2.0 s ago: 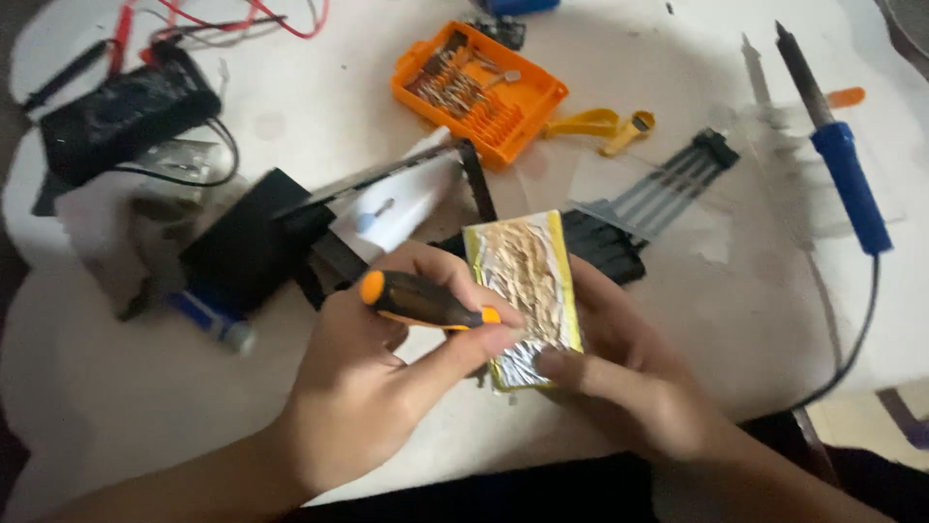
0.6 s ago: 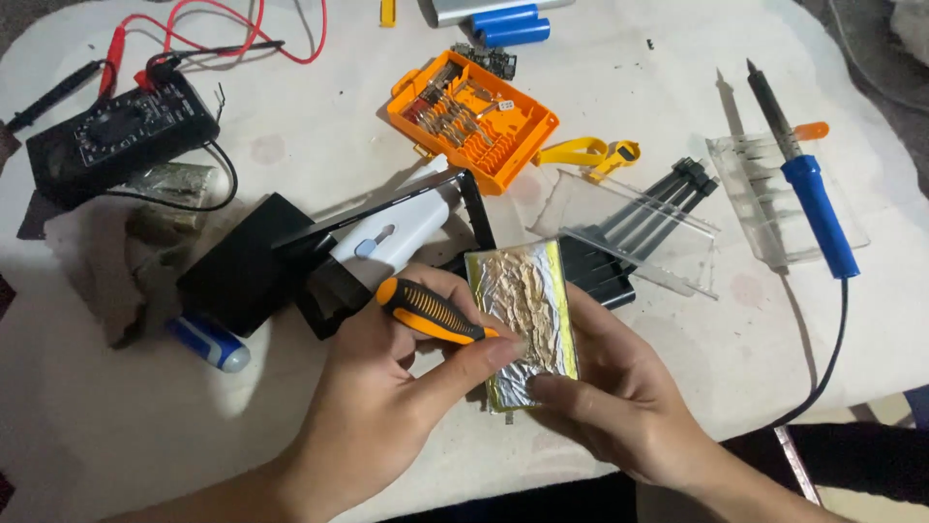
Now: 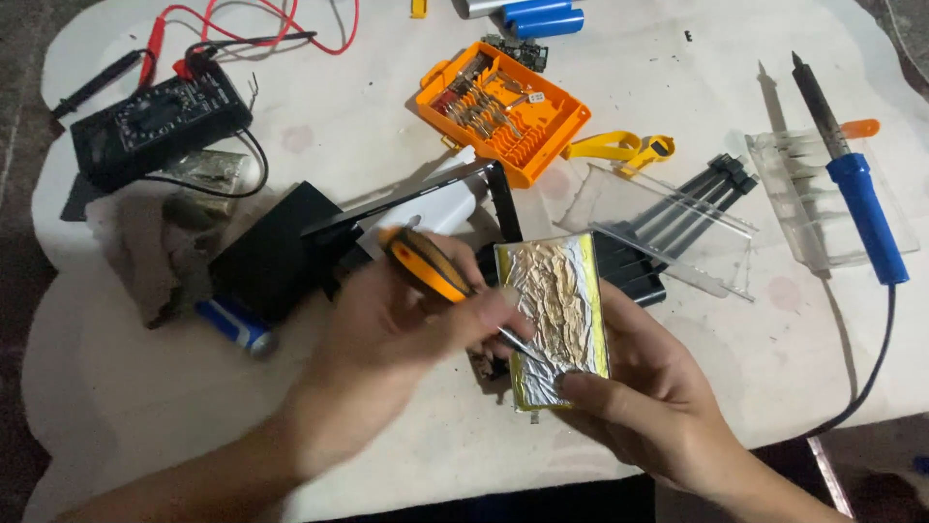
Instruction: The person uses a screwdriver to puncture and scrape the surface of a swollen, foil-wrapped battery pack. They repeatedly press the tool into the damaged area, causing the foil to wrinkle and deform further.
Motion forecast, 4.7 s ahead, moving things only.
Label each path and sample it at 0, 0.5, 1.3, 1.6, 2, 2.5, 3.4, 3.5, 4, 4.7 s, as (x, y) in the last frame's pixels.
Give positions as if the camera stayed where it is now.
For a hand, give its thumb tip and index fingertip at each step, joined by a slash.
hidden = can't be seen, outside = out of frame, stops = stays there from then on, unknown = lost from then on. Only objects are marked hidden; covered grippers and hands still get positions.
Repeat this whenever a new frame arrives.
black and orange screwdriver: (450, 283) (445, 299) (439, 256) (485, 347) (398, 350) (316, 268) (399, 271) (406, 282) (441, 301) (447, 303)
foil battery pack with yellow edges: (552, 321) (576, 313) (575, 313) (622, 310) (638, 266) (704, 302) (620, 319) (613, 320) (578, 364) (573, 373)
left hand: (503, 307)/(472, 287) (477, 335)/(454, 325) (484, 303)/(461, 294) (444, 375)/(481, 342) (403, 361)/(431, 316) (363, 274)/(348, 291) (463, 286)/(464, 255) (483, 315)/(481, 273) (508, 329)/(506, 294) (513, 344)/(505, 315)
right hand: (561, 388)/(544, 271) (592, 366)/(559, 267) (601, 354)/(564, 266) (633, 325)/(594, 269) (658, 336)/(625, 225) (745, 258)/(670, 311) (666, 314)/(582, 259) (663, 320)/(578, 259) (598, 339)/(527, 310) (589, 348)/(529, 299)

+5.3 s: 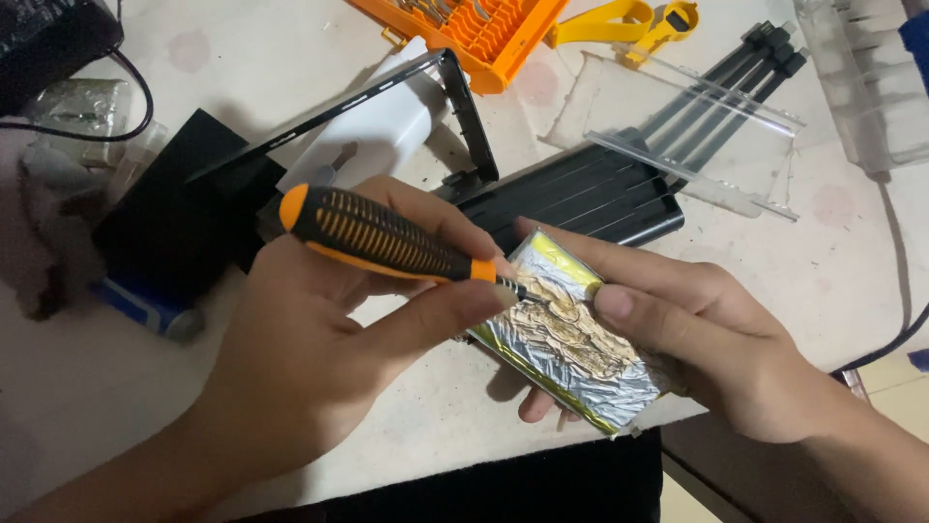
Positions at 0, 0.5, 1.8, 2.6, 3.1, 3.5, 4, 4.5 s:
black and orange screwdriver: (406, 250) (411, 255) (449, 297) (463, 285) (470, 296) (478, 300) (469, 318) (474, 294)
foil battery pack with yellow edges: (575, 333) (573, 337) (585, 352) (587, 351) (588, 350) (584, 350) stops
left hand: (497, 294)/(489, 262) (503, 308)/(492, 268) (535, 352)/(517, 297) (542, 337)/(522, 297) (549, 353)/(528, 304) (562, 355)/(526, 294) (548, 365)/(527, 302) (557, 346)/(519, 294)
right hand: (589, 303)/(509, 233) (593, 308)/(514, 238) (618, 333)/(501, 255) (613, 321)/(509, 247) (608, 318)/(509, 246) (609, 314)/(513, 245) (597, 311)/(511, 246) (595, 307)/(509, 238)

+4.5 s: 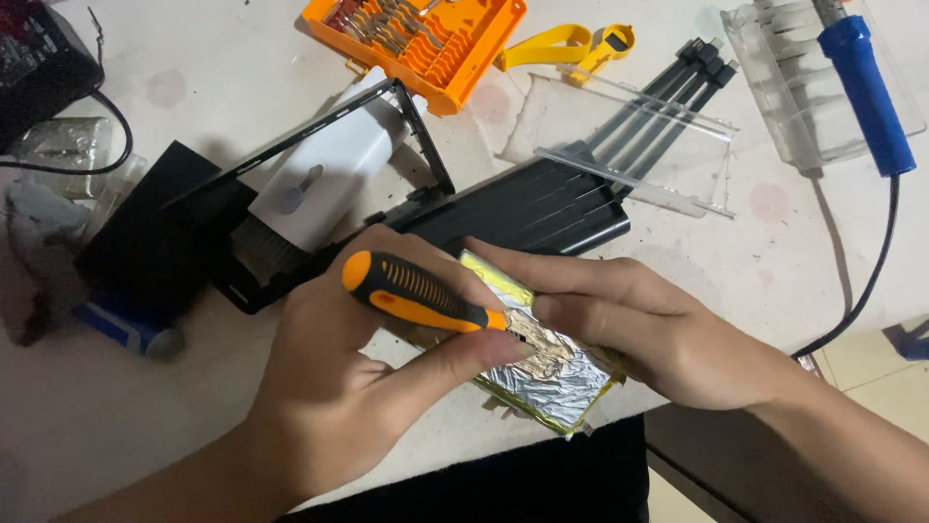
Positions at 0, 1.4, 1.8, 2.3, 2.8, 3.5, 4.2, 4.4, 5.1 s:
black and orange screwdriver: (433, 302) (448, 317) (433, 303) (435, 316) (442, 314) (441, 308) (442, 308) (418, 308) (439, 312)
left hand: (513, 348)/(474, 301) (519, 357)/(497, 309) (503, 346)/(483, 308) (503, 355)/(497, 313) (508, 347)/(501, 315) (509, 349)/(498, 318) (518, 358)/(493, 313) (499, 354)/(482, 323) (508, 355)/(489, 316)

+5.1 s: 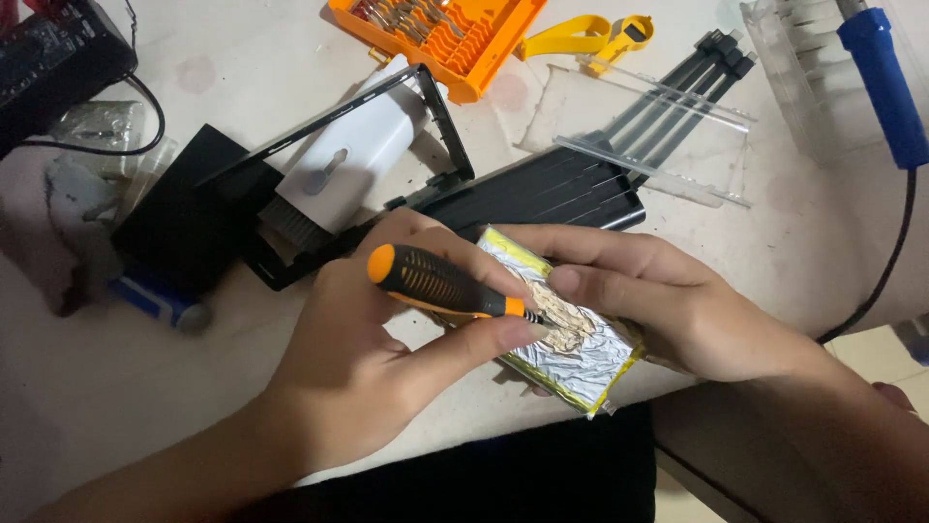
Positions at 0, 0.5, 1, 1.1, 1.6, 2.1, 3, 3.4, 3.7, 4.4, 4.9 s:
black and orange screwdriver: (457, 291) (462, 302) (357, 233) (344, 221) (318, 205) (322, 212) (355, 226) (353, 204) (355, 199) (378, 210) (409, 237)
foil battery pack with yellow edges: (556, 324) (551, 328) (540, 301) (543, 294) (537, 255) (524, 273) (522, 297) (515, 310) (514, 316) (520, 319) (529, 318)
left hand: (522, 334)/(505, 295) (532, 348)/(504, 301) (435, 239)/(432, 216) (420, 223)/(423, 206) (390, 212)/(400, 192) (393, 220)/(396, 207) (425, 248)/(442, 230) (426, 244)/(439, 241) (426, 238)/(443, 238) (452, 256)/(455, 238) (473, 281)/(476, 259)
right hand: (557, 286)/(486, 243) (551, 287)/(481, 246) (551, 331)/(490, 227) (556, 322)/(497, 215) (592, 254)/(501, 185) (572, 270)/(484, 202) (562, 298)/(485, 214) (551, 310)/(478, 220) (548, 312)/(475, 224) (554, 312)/(483, 229) (563, 312)/(496, 233)

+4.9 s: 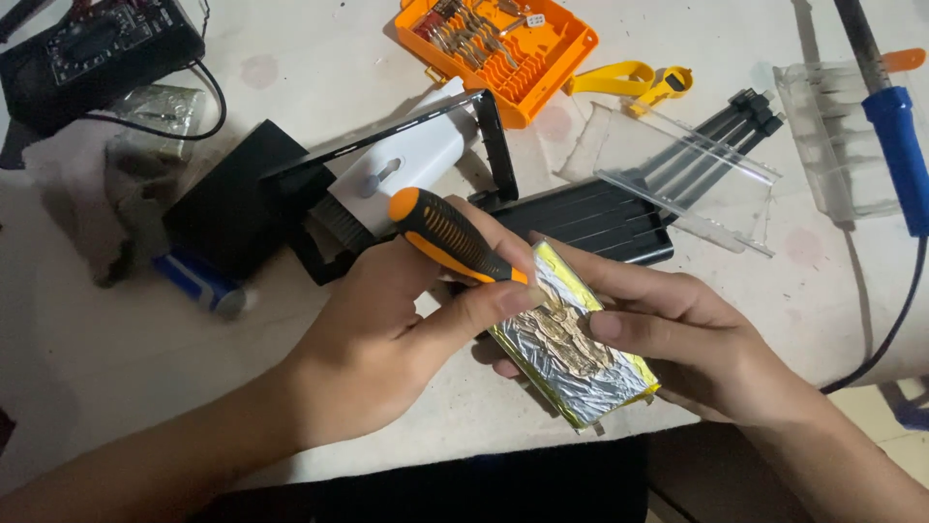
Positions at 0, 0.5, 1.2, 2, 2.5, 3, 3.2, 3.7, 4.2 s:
black and orange screwdriver: (464, 248) (467, 251) (387, 205) (465, 296) (472, 316) (470, 319) (468, 312) (468, 294) (480, 286)
foil battery pack with yellow edges: (562, 337) (564, 335) (561, 320) (569, 303) (568, 305) stops
left hand: (523, 296)/(524, 276) (526, 296)/(527, 275) (449, 226)/(465, 210) (531, 330)/(538, 287) (542, 340)/(544, 284) (543, 343)/(546, 289) (543, 340)/(543, 289) (530, 323)/(532, 277) (551, 321)/(542, 278)
right hand: (598, 335)/(535, 253) (597, 332)/(532, 247) (609, 319)/(528, 233) (596, 327)/(545, 226) (587, 320)/(543, 229) stops

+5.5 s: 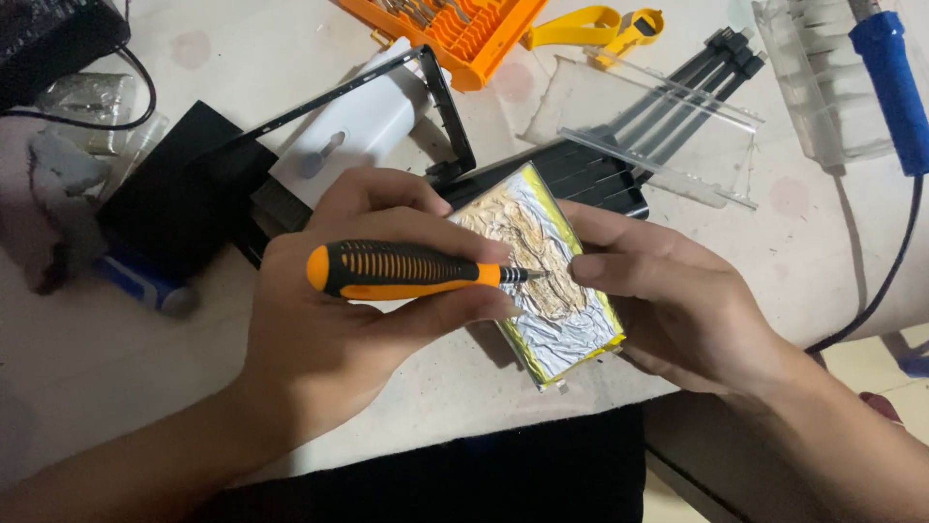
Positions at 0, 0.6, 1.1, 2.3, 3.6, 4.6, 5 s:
black and orange screwdriver: (424, 272) (427, 257) (430, 264) (439, 281) (209, 152) (289, 274) (341, 242)
foil battery pack with yellow edges: (536, 272) (534, 274) (531, 289) (532, 288) (677, 233) (640, 267) (618, 258)
left hand: (497, 296)/(487, 241) (497, 293)/(491, 236) (493, 303)/(505, 261) (506, 318)/(511, 269) (299, 134)/(371, 217) (423, 230)/(459, 245) (427, 245)/(435, 185)
right hand: (583, 274)/(505, 225) (579, 276)/(500, 223) (566, 285)/(489, 217) (575, 281)/(499, 220) (738, 126)/(528, 197) (742, 134)/(519, 212) (625, 204)/(536, 191)

